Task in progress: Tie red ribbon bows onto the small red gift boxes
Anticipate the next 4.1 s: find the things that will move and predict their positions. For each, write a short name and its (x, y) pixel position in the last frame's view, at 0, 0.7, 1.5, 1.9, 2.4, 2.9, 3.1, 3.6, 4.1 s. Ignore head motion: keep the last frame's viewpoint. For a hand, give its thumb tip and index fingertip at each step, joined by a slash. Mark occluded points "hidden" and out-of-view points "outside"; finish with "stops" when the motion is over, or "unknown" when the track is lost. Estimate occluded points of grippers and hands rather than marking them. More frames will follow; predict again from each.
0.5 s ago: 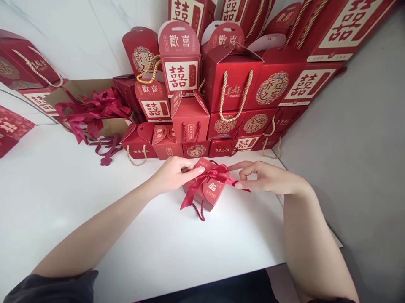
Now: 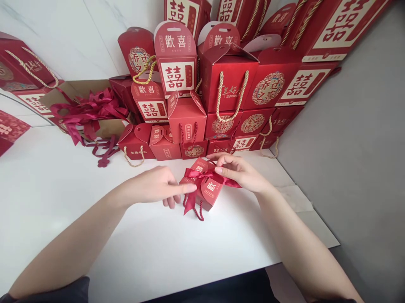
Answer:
left hand: (194, 188)/(180, 201) (184, 205)/(177, 208) (200, 188)/(183, 184) (199, 193)/(178, 181) (190, 170)/(175, 177) (195, 169)/(175, 175) (193, 167)/(173, 172) (196, 184)/(178, 173) (196, 194)/(188, 177)
right hand: (216, 169)/(218, 173) (217, 161)/(215, 176) (217, 171)/(231, 181) (215, 172)/(227, 181) (220, 165)/(223, 169) (218, 175)/(234, 182) (222, 178)/(235, 193) (234, 191)/(233, 195) (213, 173)/(217, 178)

